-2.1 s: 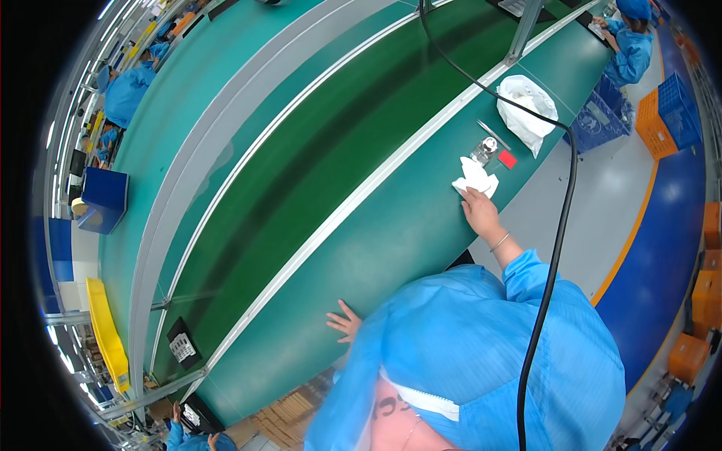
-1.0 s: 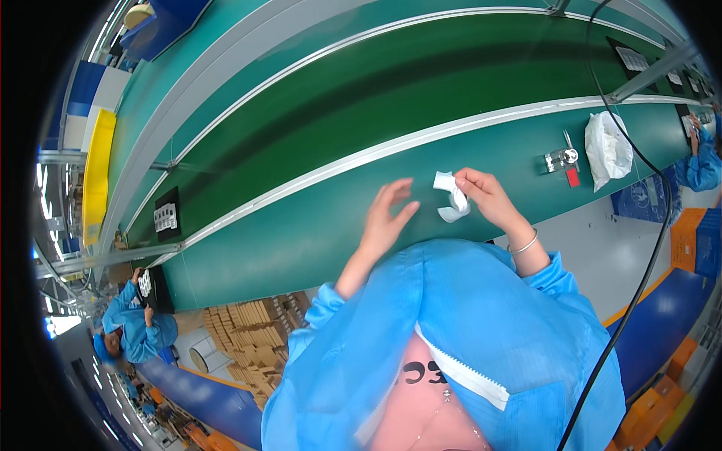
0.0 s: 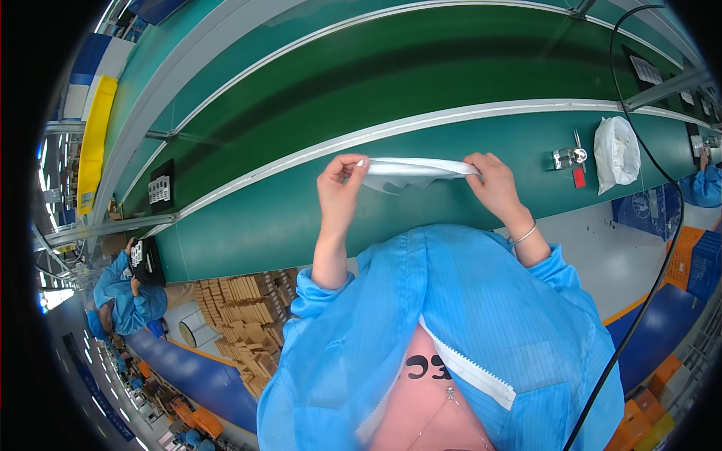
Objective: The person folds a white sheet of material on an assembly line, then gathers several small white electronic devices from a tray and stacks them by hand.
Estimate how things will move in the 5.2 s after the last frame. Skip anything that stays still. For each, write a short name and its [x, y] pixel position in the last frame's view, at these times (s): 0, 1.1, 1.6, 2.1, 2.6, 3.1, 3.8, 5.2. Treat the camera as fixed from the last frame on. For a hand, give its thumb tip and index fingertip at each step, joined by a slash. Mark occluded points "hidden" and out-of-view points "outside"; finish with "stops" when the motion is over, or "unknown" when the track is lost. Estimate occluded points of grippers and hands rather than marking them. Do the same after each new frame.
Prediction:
white cloth sheet: [415, 171] [419, 186] [422, 199] [408, 139] [417, 182] [418, 185] [417, 184] [431, 160]
left hand: [366, 163]/[366, 160] [384, 225]/[386, 219] [389, 250]/[391, 246] [348, 151]/[348, 144] [383, 232]/[386, 226] [381, 206]/[377, 205] [390, 219]/[388, 217] [391, 217]/[367, 197]
right hand: [473, 172]/[468, 165] [470, 201]/[466, 195] [474, 224]/[471, 220] [471, 132]/[464, 123] [472, 198]/[468, 194] [461, 180]/[462, 174] [458, 197]/[459, 194] [465, 151]/[469, 148]

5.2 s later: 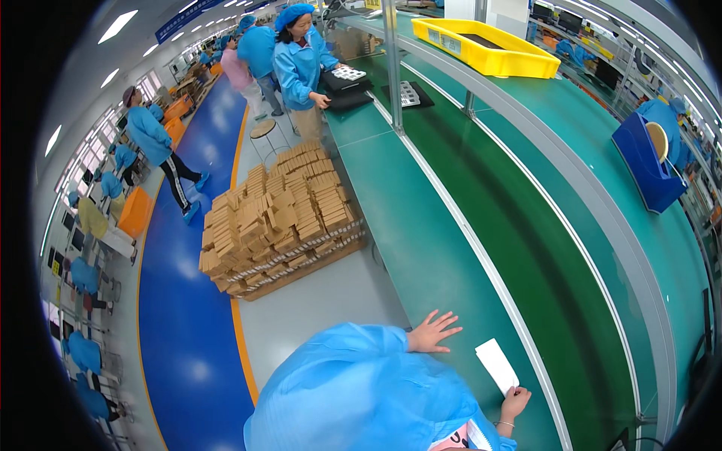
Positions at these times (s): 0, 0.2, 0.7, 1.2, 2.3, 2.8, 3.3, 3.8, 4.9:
white cloth sheet: [496, 365] [499, 365] [492, 358] [488, 359] [515, 382] hidden hidden hidden hidden
right hand: [512, 389]/[515, 391] [515, 385]/[521, 385] [510, 365]/[512, 371] [497, 367]/[502, 372] [520, 386]/[525, 382] [517, 439]/[533, 447] [491, 398]/[525, 396] stops

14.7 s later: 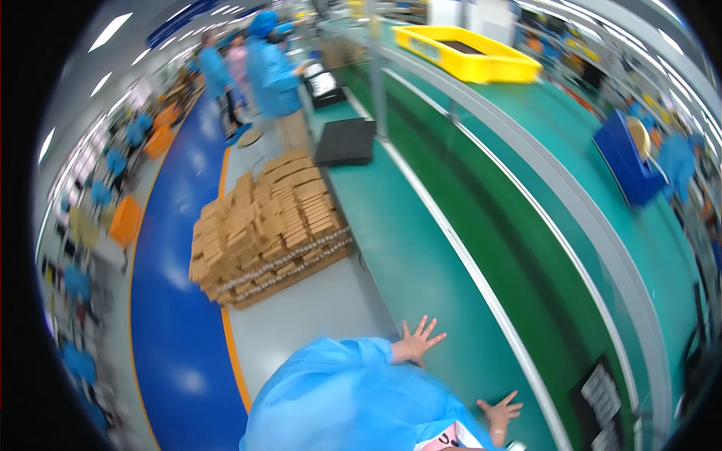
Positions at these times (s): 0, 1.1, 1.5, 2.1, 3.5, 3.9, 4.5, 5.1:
black foam tray: [598, 397] [612, 397] [582, 380] [493, 354] [479, 364] stops
white keypad device: hidden [575, 372] [535, 353] [447, 318] [443, 329] [448, 326] [463, 348] [476, 368]
white keypad device: hidden [588, 383] [551, 365] [462, 336] [462, 348] [462, 348] [463, 351] [477, 369]
white keypad device: hidden [592, 393] [559, 374] [471, 353] [469, 363] [469, 363] [469, 363] [469, 370]
white keypad device: hidden [598, 402] [570, 384] [483, 370] [480, 382] [480, 382] [478, 374] [476, 369]
white keypad device: hidden [601, 410] [577, 391] [490, 386] [483, 399] [492, 395] [483, 374] [480, 368]
left hand: [416, 372]/[445, 338] [393, 345]/[411, 313] [402, 346]/[419, 315] [414, 333]/[425, 309] [421, 342]/[447, 320] [430, 346]/[457, 326] [444, 369]/[473, 347] [469, 372]/[487, 354]
right hand: [475, 405]/[518, 392] [555, 377]/[563, 381] [503, 373]/[501, 375] [451, 400]/[449, 402] [484, 418]/[500, 404] [465, 403]/[489, 390] [451, 379]/[484, 370] [481, 367]/[494, 369]

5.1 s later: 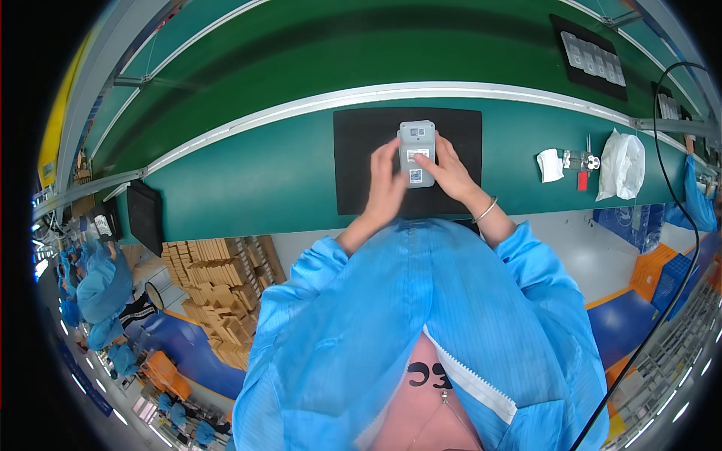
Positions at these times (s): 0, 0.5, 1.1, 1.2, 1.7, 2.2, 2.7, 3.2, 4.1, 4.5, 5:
white keypad device: [416, 157] [424, 172] [373, 143] [374, 152] [392, 145] [376, 156] [397, 141] [389, 145] [376, 158] [382, 161] [333, 156]
white keypad device: [416, 161] [428, 200] [374, 167] [378, 174] [396, 164] [383, 174] [408, 173] [415, 179] [451, 164] [441, 166] [388, 153]
white keypad device: [416, 163] [424, 214] [376, 178] [380, 185] [400, 177] [386, 185] [421, 176] [461, 171] [479, 172] [467, 176] [416, 164]
white keypad device: [417, 159] [426, 185] [376, 155] [380, 163] [395, 156] [380, 164] [405, 157] [404, 158] [414, 166] stops
white keypad device: [419, 153] [425, 155] [374, 133] [371, 140] [389, 133] [367, 147] [380, 148] [352, 147] [348, 149] [354, 153] [308, 151]
left hand: [415, 172]/[403, 141] [407, 162]/[410, 140] [329, 149]/[335, 133] [329, 149]/[337, 132] [382, 170]/[367, 119] [374, 198]/[345, 154] [408, 194]/[381, 166] [368, 169]/[361, 154] [359, 164]/[333, 142] [341, 170]/[337, 158] [351, 209]/[336, 193]
right hand: [417, 155]/[434, 130] [426, 193]/[444, 148] [390, 188]/[384, 132] [398, 195]/[394, 134] [408, 185]/[409, 120] [448, 157]/[451, 130] [417, 177]/[430, 150] [451, 172]/[466, 139] [412, 191]/[423, 140] [484, 186]/[487, 163] [432, 176]/[435, 144]

